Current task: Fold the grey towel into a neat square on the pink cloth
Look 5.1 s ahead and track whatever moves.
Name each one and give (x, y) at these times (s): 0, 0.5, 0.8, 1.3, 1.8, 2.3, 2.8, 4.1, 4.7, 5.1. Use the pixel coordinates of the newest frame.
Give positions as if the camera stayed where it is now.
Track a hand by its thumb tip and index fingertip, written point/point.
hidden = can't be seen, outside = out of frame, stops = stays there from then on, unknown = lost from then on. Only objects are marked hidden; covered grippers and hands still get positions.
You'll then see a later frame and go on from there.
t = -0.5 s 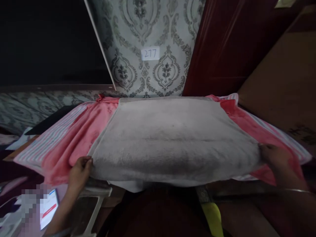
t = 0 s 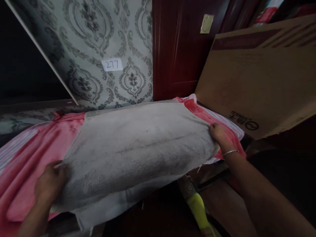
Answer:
grey towel: (141, 146) (137, 146) (141, 146) (142, 142) (146, 145) (149, 147) (149, 147) (154, 144) (153, 138) (151, 141)
left hand: (65, 164)/(62, 164) (88, 150)/(88, 141) (110, 141)/(107, 134) (110, 141)/(106, 135) (108, 145)/(107, 137) (111, 143)/(108, 136) (112, 143)/(109, 136) (70, 188)/(72, 179) (104, 205)/(108, 191) (125, 165)/(126, 153)
right hand: (209, 126)/(208, 128) (185, 125)/(185, 119) (176, 126)/(176, 120) (186, 110)/(186, 111) unknown

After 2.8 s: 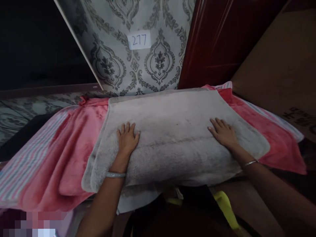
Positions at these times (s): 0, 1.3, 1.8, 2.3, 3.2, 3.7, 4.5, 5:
grey towel: (170, 138) (180, 137) (176, 129) (180, 134) stops
left hand: (138, 132)/(134, 124) (106, 174)/(105, 164) (133, 189)/(135, 176) (160, 160)/(158, 145) (133, 141)/(129, 131) (135, 122)/(132, 116) (126, 112)/(122, 108) (129, 123)/(127, 118)
right hand: (209, 127)/(210, 120) (218, 134)/(215, 129) (210, 176)/(203, 168) (196, 148)/(189, 136) (181, 144)/(176, 136) (162, 150)/(155, 139) stops

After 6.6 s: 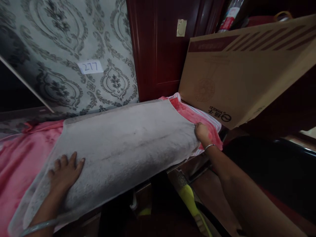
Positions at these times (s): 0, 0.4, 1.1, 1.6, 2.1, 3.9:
grey towel: (126, 146) (126, 149) (145, 144) (145, 144) (145, 144) (131, 148)
left hand: (81, 158)/(74, 154) (83, 159)/(74, 155) (63, 176)/(60, 167) (82, 183)/(83, 169) (71, 187)/(66, 178) (55, 182)/(51, 175)
right hand: (195, 124)/(196, 126) (187, 124)/(188, 121) (179, 132)/(179, 126) unknown

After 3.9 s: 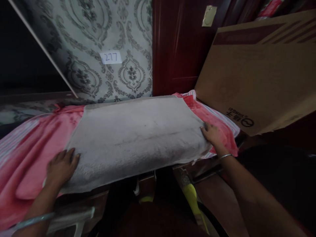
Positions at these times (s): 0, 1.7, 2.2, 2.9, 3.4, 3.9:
grey towel: (141, 138) (153, 136) (146, 137) (136, 141) (133, 142) (140, 139)
left hand: (76, 155)/(73, 150) (70, 160)/(77, 153) (65, 159)/(66, 161) (67, 161)/(69, 161) (72, 164)/(74, 164) (66, 161)/(65, 164)

